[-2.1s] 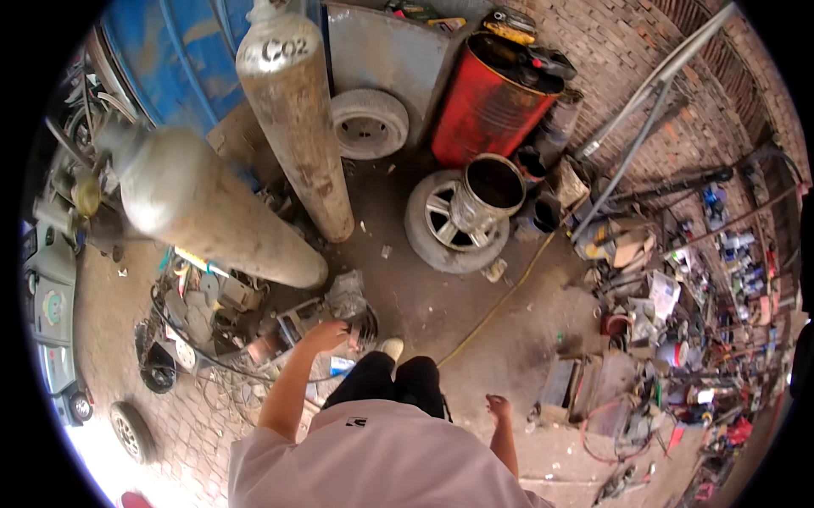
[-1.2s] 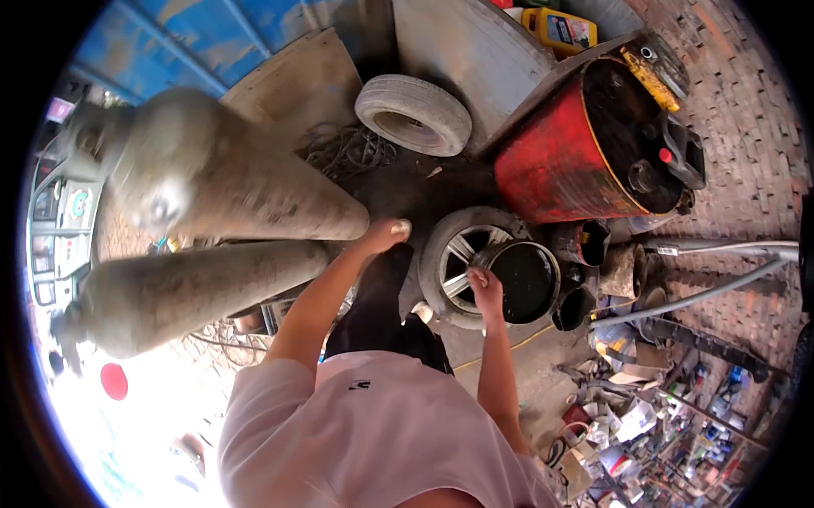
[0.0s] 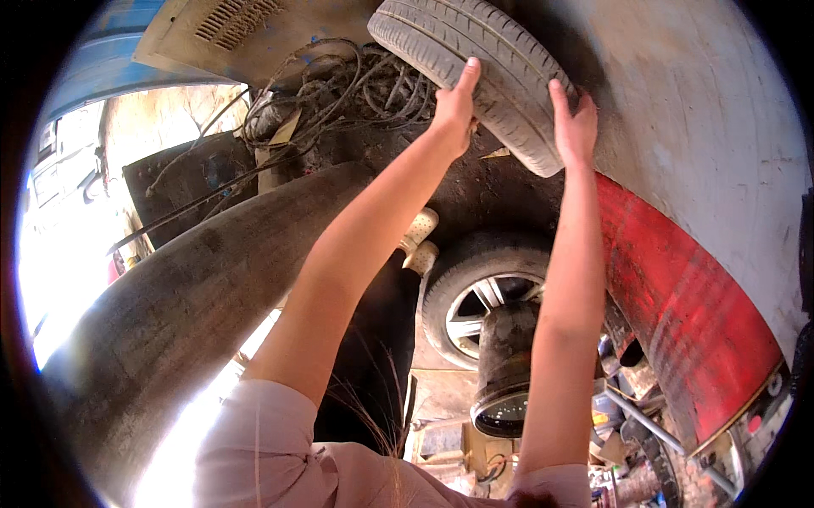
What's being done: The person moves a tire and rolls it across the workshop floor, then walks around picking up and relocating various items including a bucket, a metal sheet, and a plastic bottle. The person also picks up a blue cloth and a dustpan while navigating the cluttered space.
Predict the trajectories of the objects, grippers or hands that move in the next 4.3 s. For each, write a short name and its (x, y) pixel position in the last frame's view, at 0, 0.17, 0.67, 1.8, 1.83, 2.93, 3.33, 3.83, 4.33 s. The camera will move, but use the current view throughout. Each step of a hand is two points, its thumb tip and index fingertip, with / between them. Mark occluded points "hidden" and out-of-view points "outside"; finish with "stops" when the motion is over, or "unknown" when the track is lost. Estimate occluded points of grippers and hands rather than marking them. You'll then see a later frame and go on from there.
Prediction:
dusty grey tire on steel rim: (473, 76) (472, 85) (469, 110) (480, 236) (477, 240) (415, 252) (386, 272) (364, 305) (367, 336)
left hand: (475, 65)/(468, 84) (459, 57)/(440, 75) (455, 149)/(423, 123) (436, 304)/(421, 266) (434, 309)/(419, 272) (384, 288)/(373, 260) (351, 334)/(340, 310) (352, 355)/(325, 332) (355, 390)/(332, 374)
right hand: (554, 87)/(580, 88) (527, 112)/(560, 118) (513, 147)/(539, 151) (510, 258)/(557, 285) (505, 267)/(553, 291) (430, 300)/(477, 287) (389, 345)/(431, 334) (358, 362)/(388, 345) (351, 373)/(386, 354)

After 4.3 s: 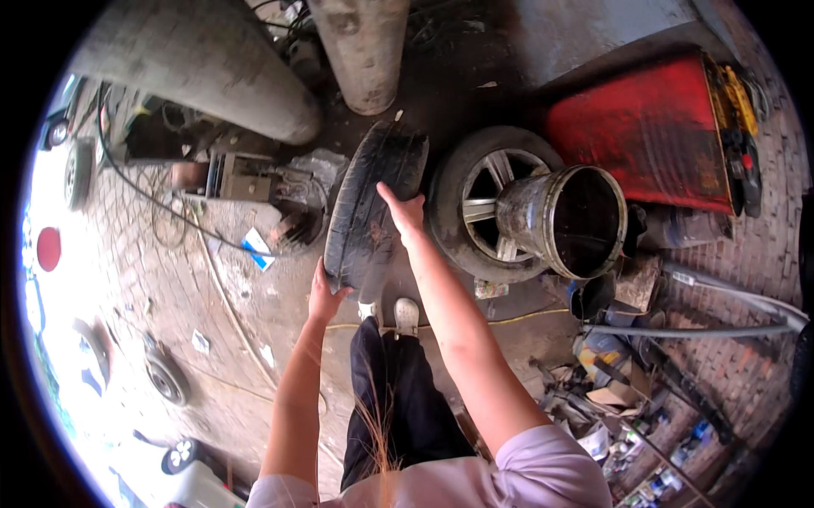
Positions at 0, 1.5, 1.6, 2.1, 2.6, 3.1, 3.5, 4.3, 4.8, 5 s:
dusty grey tire on steel rim: (375, 207) (307, 321) (297, 319) (247, 309) (199, 308) (154, 295) (127, 278) (86, 244) (96, 230) (96, 230)
left hand: (350, 290)/(321, 258) (295, 368)/(302, 362) (269, 361)/(284, 354) (241, 360)/(252, 354) (172, 347)/(187, 352) (133, 312)/(137, 327) (111, 305)/(114, 312) (69, 240)/(70, 251) (128, 322)/(132, 323) (120, 337)/(125, 340)
right hand: (381, 190)/(416, 192) (290, 344)/(290, 310) (280, 343)/(273, 308) (220, 304)/(225, 285) (170, 310)/(174, 293) (140, 306)/(143, 287) (110, 290)/(116, 273) (84, 240)/(88, 226) (128, 243)/(136, 237) (128, 273)/(136, 271)

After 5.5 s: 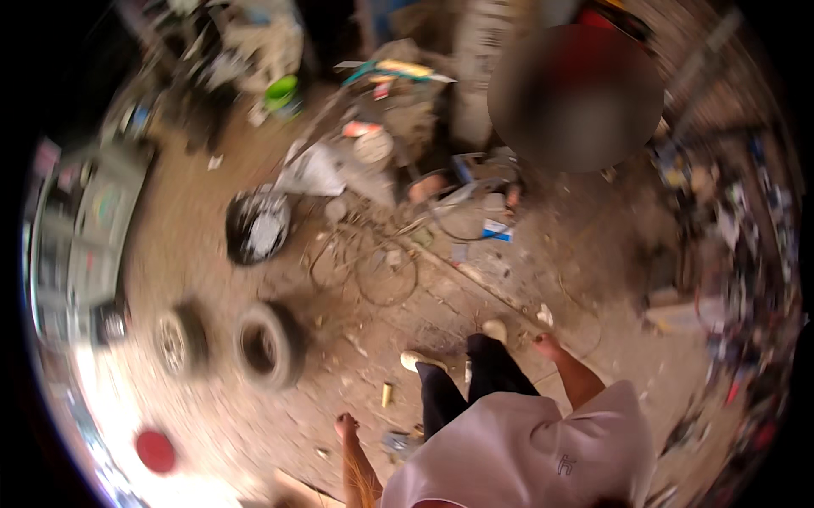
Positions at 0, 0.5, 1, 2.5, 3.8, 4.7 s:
small black bucket: (631, 149) (631, 149) (631, 149) (631, 149) (673, 203) (672, 220)
left hand: (346, 411)/(347, 411) (468, 323)/(462, 324) (532, 280)/(531, 284) (653, 207)/(650, 212) (642, 193)/(640, 198) (643, 186)/(641, 191)
right hand: (530, 343)/(535, 343) (593, 369)/(592, 372) (649, 292)/(644, 294) (645, 158)/(646, 152) (684, 202)/(687, 208) (686, 228)/(688, 233)

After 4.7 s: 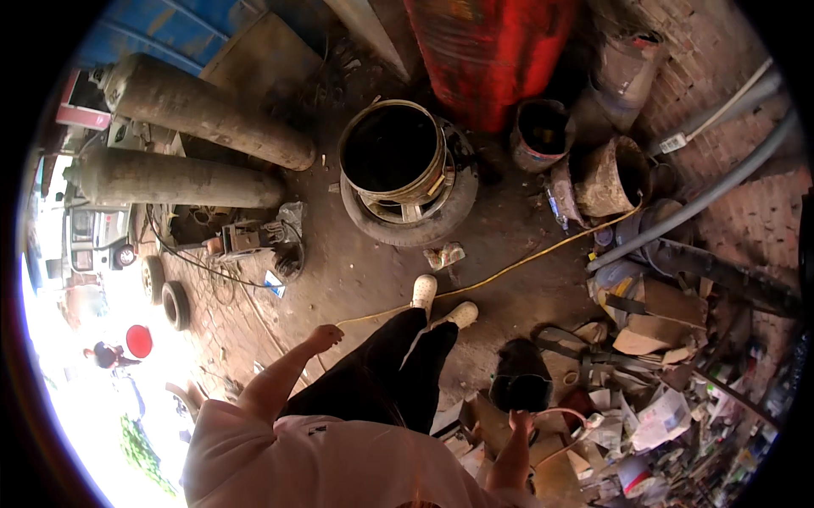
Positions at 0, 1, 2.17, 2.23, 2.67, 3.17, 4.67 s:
left hand: (341, 334)/(343, 336) (316, 360)/(321, 360) (390, 434)/(395, 433) (384, 439)/(390, 437) (300, 401)/(305, 397) (315, 386)/(320, 385) (315, 366)/(321, 365)
right hand: (511, 408)/(519, 413) (505, 357)/(506, 357) (377, 225)/(390, 199) (378, 233)/(386, 215) (326, 272)/(329, 268) (503, 358)/(498, 363) (484, 361)/(485, 360)

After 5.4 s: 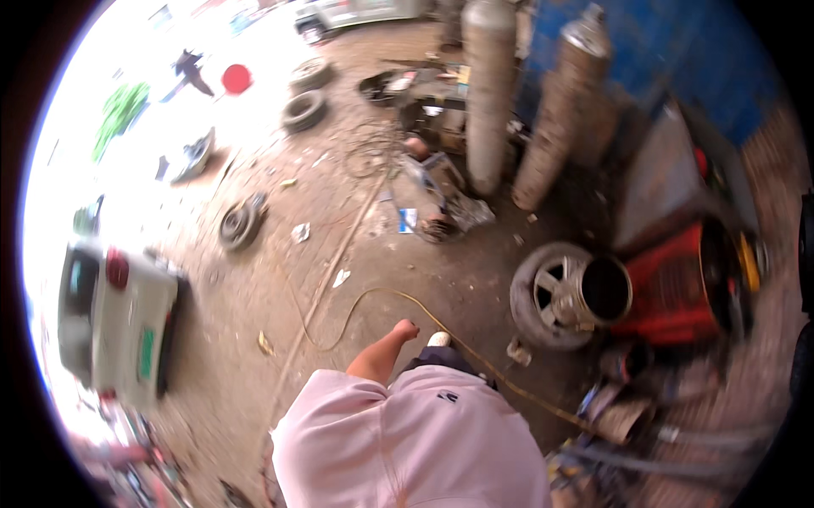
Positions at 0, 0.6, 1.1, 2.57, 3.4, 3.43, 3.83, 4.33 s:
yellow power cord with white plug: (385, 290) (385, 290) (385, 290) (568, 416) (540, 384) (537, 381) (488, 357) (394, 304)
left hand: (415, 329)/(413, 331) (384, 355)/(385, 358) (392, 298)/(390, 299) (594, 389)/(589, 390) (564, 408)/(567, 411) (563, 405)/(566, 408) (543, 405)/(540, 397) (379, 412)/(379, 407)
right hand: (519, 417)/(518, 419) (550, 347)/(548, 347) (490, 447)/(486, 446) (601, 432)/(600, 437) (610, 423)/(604, 428) (607, 420)/(602, 425) (541, 367)/(533, 388) (371, 332)/(379, 341)

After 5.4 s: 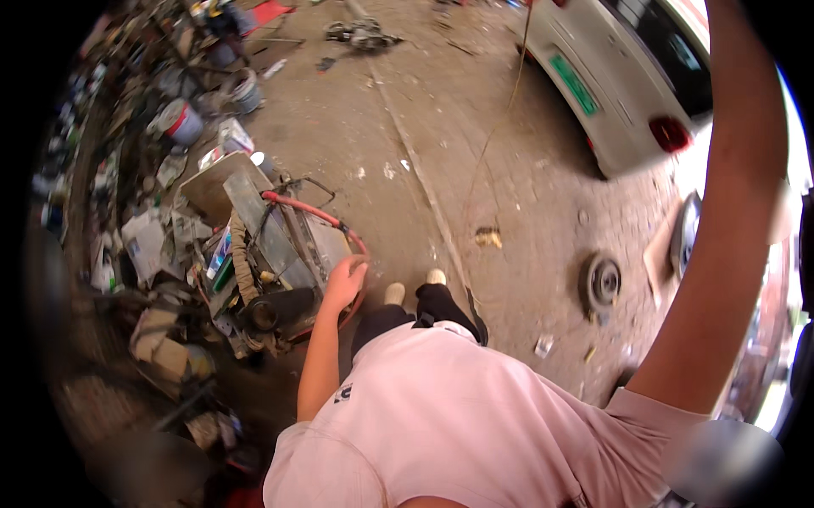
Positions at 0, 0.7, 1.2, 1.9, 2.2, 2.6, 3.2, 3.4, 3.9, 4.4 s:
yellow power cord with white plug: (509, 114) (421, 83) (378, 144) (318, 291) (303, 339) (195, 366) (169, 414) (176, 424) (176, 438) (183, 420)
left hand: (363, 266)/(364, 261) (372, 329)/(367, 328) (371, 404)/(369, 404) (297, 439)/(298, 436) (293, 464)/(298, 463) (291, 469)/(294, 467) (235, 465)/(239, 463) (190, 437)/(193, 436) (181, 404)/(185, 403) (217, 421)/(217, 418)

